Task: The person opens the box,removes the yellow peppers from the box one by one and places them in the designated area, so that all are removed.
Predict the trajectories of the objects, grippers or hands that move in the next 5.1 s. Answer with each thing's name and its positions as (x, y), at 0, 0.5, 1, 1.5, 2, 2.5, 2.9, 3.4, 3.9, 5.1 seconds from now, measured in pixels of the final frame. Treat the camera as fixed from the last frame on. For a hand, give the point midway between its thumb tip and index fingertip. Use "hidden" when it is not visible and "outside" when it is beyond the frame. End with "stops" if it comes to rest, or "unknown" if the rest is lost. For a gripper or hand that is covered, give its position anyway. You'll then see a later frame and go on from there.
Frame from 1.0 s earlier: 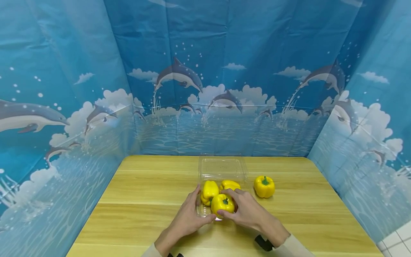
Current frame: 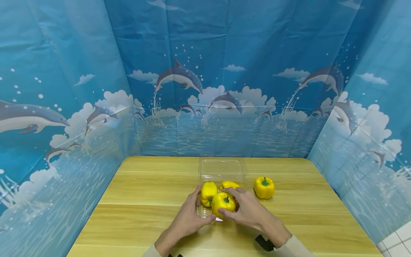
yellow bell pepper: (223, 204) (225, 203) (228, 200) (232, 198) (236, 194) (243, 189) (249, 186) (255, 185) (263, 183) (275, 179)
right hand: (226, 200) (229, 198) (232, 196) (235, 193) (240, 189) (247, 184) (253, 181) (260, 179) (267, 177) (279, 173)

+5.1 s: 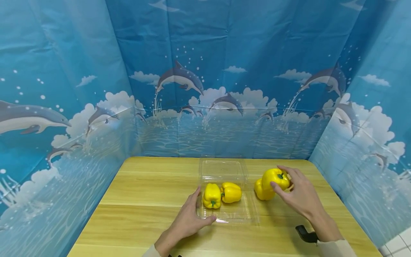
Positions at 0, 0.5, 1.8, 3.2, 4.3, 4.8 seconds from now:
yellow bell pepper: (275, 181) (280, 180) (289, 182) (288, 189) stops
right hand: (280, 175) (284, 174) (293, 177) (293, 182) stops

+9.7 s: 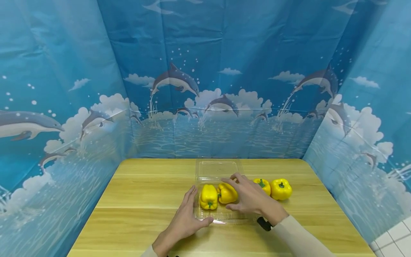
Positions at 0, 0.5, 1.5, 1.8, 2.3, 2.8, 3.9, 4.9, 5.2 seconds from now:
yellow bell pepper: (228, 193) (228, 193) (227, 193) (227, 194) (228, 193) (227, 193) (229, 192) (234, 190) (236, 190)
right hand: (229, 193) (226, 195) (227, 195) (227, 195) (227, 195) (228, 195) (231, 191) (237, 189) (239, 189)

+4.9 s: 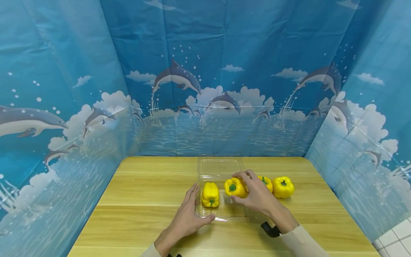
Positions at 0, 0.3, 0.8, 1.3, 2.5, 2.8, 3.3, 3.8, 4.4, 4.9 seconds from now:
yellow bell pepper: (236, 188) (237, 188) (240, 189) (244, 190) (254, 193) (257, 193) (262, 195) (265, 197) (267, 201) (268, 203)
right hand: (238, 187) (240, 187) (243, 187) (247, 188) (258, 190) (261, 191) (266, 191) (269, 193) (271, 197) (272, 201)

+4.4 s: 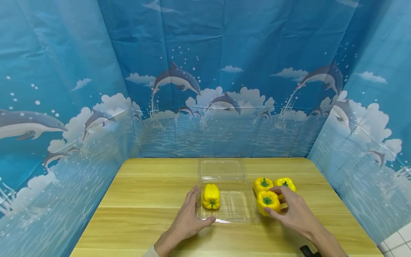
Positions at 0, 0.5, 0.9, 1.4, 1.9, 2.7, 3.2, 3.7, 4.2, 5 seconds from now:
yellow bell pepper: (268, 203) (269, 205) (269, 207) (269, 209) stops

